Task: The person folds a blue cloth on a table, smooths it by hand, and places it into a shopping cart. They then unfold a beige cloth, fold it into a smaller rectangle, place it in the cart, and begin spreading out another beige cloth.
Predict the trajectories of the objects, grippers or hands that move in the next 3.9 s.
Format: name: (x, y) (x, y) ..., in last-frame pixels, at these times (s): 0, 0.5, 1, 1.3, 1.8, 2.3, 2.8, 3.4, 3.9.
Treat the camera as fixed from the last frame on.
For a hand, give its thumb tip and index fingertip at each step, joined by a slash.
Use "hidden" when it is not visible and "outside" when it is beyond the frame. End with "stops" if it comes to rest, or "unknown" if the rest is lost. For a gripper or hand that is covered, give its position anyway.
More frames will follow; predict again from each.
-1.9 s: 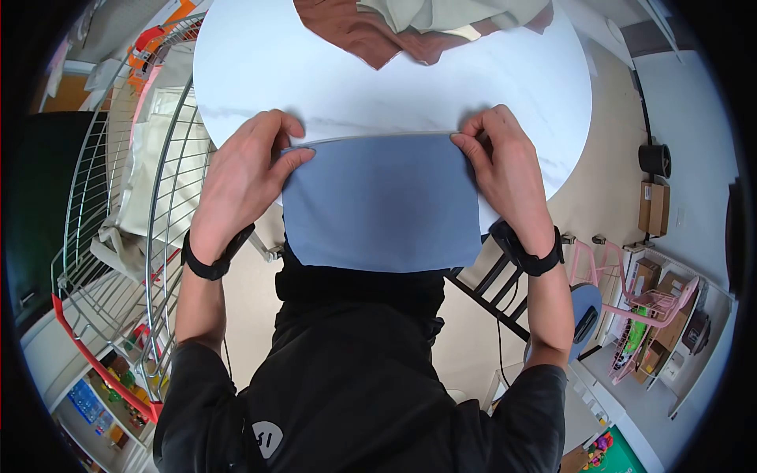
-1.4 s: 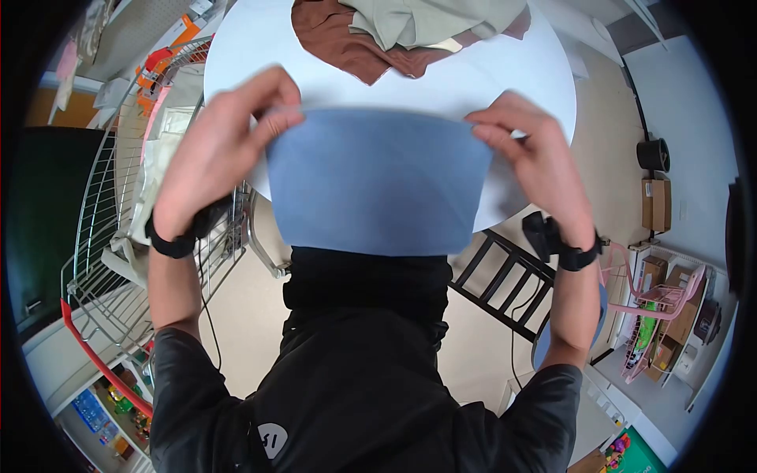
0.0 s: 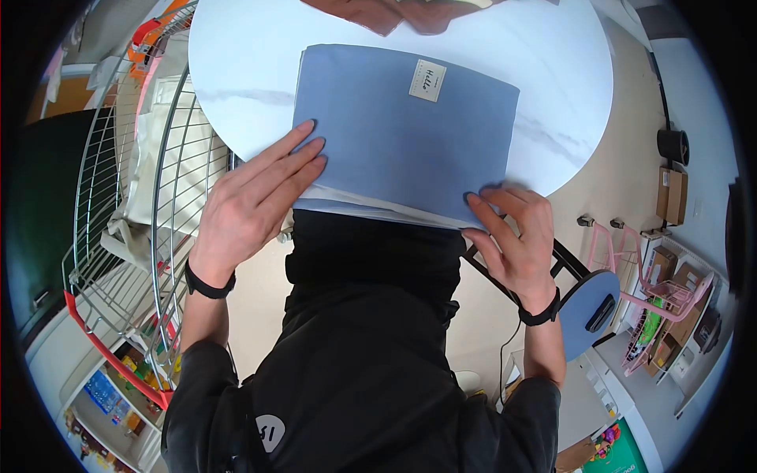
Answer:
blue cloth with label: (402, 135) (395, 157) (398, 160) (396, 158) (406, 163) (464, 171) (470, 168) (447, 201) (464, 217)
left hand: (303, 185)/(322, 159) (334, 232)/(327, 224) (332, 225)/(343, 220) (338, 229)/(346, 226) (268, 196)/(294, 149) (388, 175)/(400, 94) (320, 133)/(317, 75) (382, 126)/(341, 104) (425, 135)/(396, 136)
right hand: (471, 231)/(475, 200) (491, 217)/(489, 210) (487, 216)/(485, 213) (481, 218)/(467, 202) (486, 210)/(468, 181) (498, 215)/(487, 193) (487, 249)/(496, 200) (457, 107)/(455, 64) (469, 116)/(473, 102)

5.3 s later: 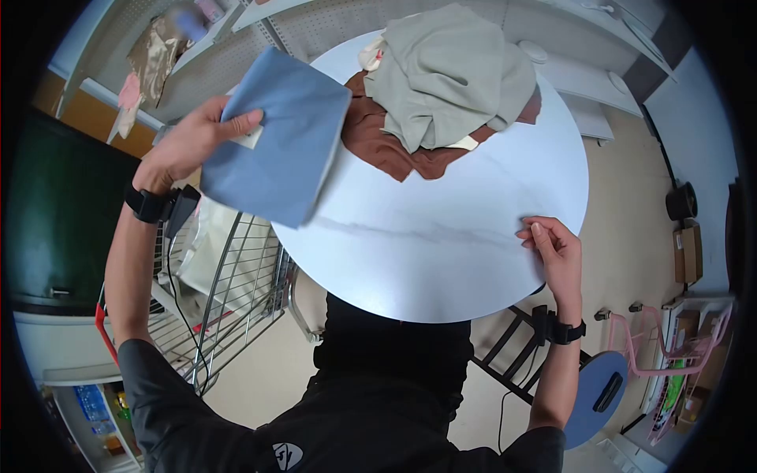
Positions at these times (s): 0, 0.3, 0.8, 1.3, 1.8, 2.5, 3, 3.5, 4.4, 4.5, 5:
blue cloth with label: (279, 138) (225, 128) (233, 164) (231, 174) stops
greenish-beige cloth: (450, 78) (450, 78) (450, 78) (450, 78) (450, 78) (460, 76) (464, 108) (510, 117) (546, 114) (525, 67) (453, 98)
left hand: (264, 115)/(262, 120) (189, 79)/(197, 79) (235, 180)/(239, 182) (247, 200)/(252, 200) (310, 119)/(306, 115) (413, 109)/(425, 85) (482, 250)/(512, 250) (442, 160)/(470, 122) (337, 16)/outside outside outside
right hand: (534, 225)/(525, 222) (512, 220)/(510, 217) (505, 219)/(506, 210) (506, 222)/(508, 209) (510, 227)/(514, 217) (518, 230)/(519, 227) (508, 234)/(532, 166) (634, 230)/(650, 176) (704, 275)/(715, 247) (716, 286)/(729, 260) (667, 163)/(658, 144)

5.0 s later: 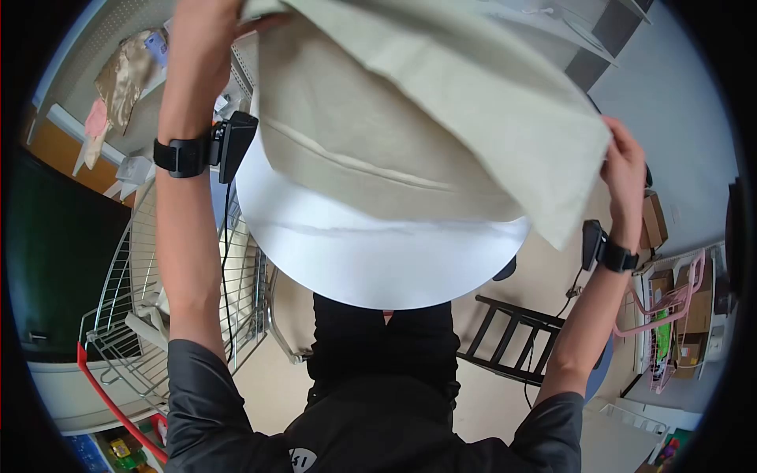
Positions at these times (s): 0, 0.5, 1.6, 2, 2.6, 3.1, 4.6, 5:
greenish-beige cloth: (414, 106) (385, 174) (395, 169) (384, 223) (385, 198) (391, 202) (404, 209) (399, 207)
left hand: outside (268, 179)/(273, 170) (280, 137)/(280, 134) (232, 214)/(228, 210) (319, 119)/(312, 125) (297, 116)/(289, 127) (353, 108)/(343, 103) (352, 118)/(348, 106)
right hand: (602, 131)/(593, 119) (510, 220)/(494, 206) (519, 180)/(515, 174) (556, 216)/(550, 217) (446, 128)/(446, 133) (515, 157)/(517, 157) (519, 168)/(524, 168) (518, 167)/(520, 163)

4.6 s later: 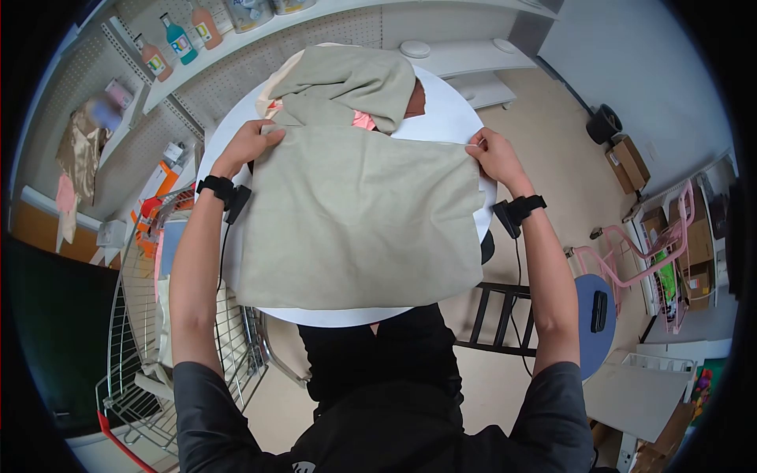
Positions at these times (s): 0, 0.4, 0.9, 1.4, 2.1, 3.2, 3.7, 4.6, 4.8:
greenish-beige cloth: (364, 219) (358, 218) (359, 217) (359, 217) (349, 193) (318, 205) (352, 205) (343, 229) (349, 236)
left hand: (287, 134)/(279, 130) (289, 143)/(285, 131) (282, 136)/(279, 127) (278, 144)/(270, 141) (215, 110)/(222, 108) (78, 170)/(92, 157) (235, 128)/(231, 145) (199, 216)/(201, 206) (227, 273)/(227, 262)
right hand: (469, 149)/(475, 148) (468, 149)/(469, 144) (468, 147)/(471, 144) (469, 152)/(472, 150) (501, 118)/(499, 111) (614, 65)/(599, 45) (449, 100)/(448, 107) (493, 188)/(485, 180) (476, 251)/(471, 246)

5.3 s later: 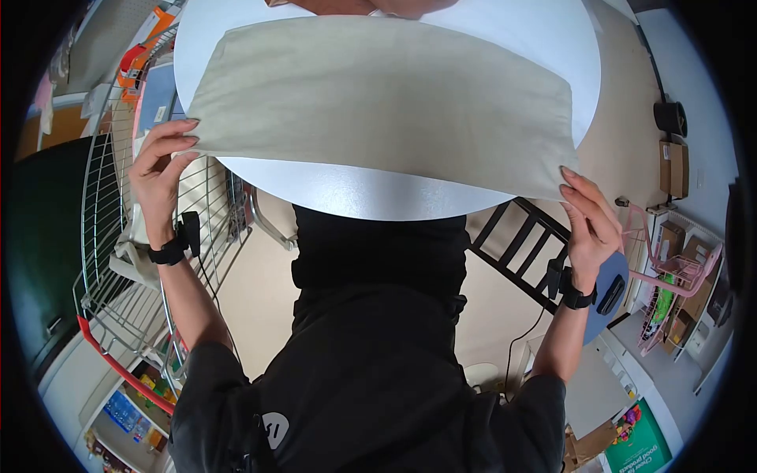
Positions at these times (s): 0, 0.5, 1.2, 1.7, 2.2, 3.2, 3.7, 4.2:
greenish-beige cloth: (390, 97) (387, 98) (384, 105) (382, 101) (383, 118) (402, 81) stops
left hand: (193, 154)/(191, 141) (210, 153)/(211, 142) (206, 149)/(212, 134) (242, 168)/(244, 129) (224, 176)/(232, 159) (246, 15)/(249, 22) (196, 59)/(187, 50) (204, 141)/(197, 129)
right hand: (561, 198)/(564, 188) (543, 196)/(544, 185) (542, 192)/(542, 178) (547, 191)/(537, 171) (547, 216)/(541, 199) (569, 53)/(552, 55) (606, 110)/(605, 94) (567, 167)/(585, 139)

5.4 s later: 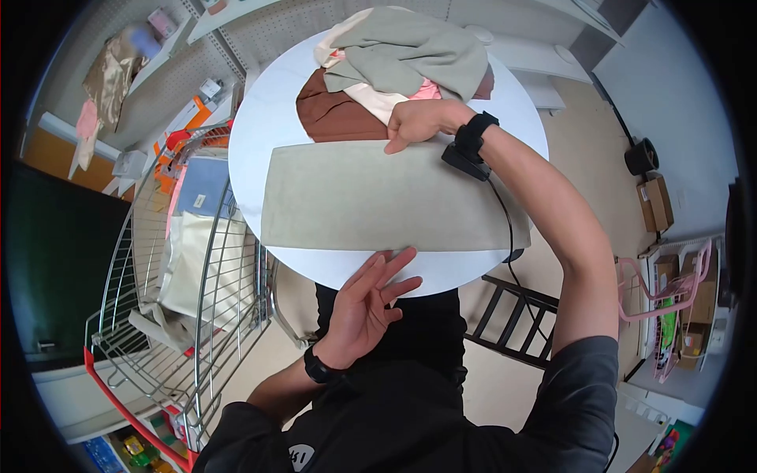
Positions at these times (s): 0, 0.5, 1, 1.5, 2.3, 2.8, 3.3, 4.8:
greenish-beige cloth: (390, 196) (397, 195) (386, 181) (369, 124) (422, 96) (401, 165) (403, 168) (406, 155)
left hand: (373, 261)/(395, 252) (383, 243)/(400, 247) (280, 228)/(306, 228) (209, 79)/(215, 136) (99, 24)/outside (360, 114)/(352, 101) (358, 177)/(349, 176) (381, 84)/(383, 93)
right hand: (389, 154)/(402, 149) (390, 149)/(406, 145) (400, 66)/(402, 75) (476, 51)/(456, 16) (658, 81)/(665, 37) (464, 111)/(458, 98) (468, 206)/(466, 184) (453, 206)/(446, 194)

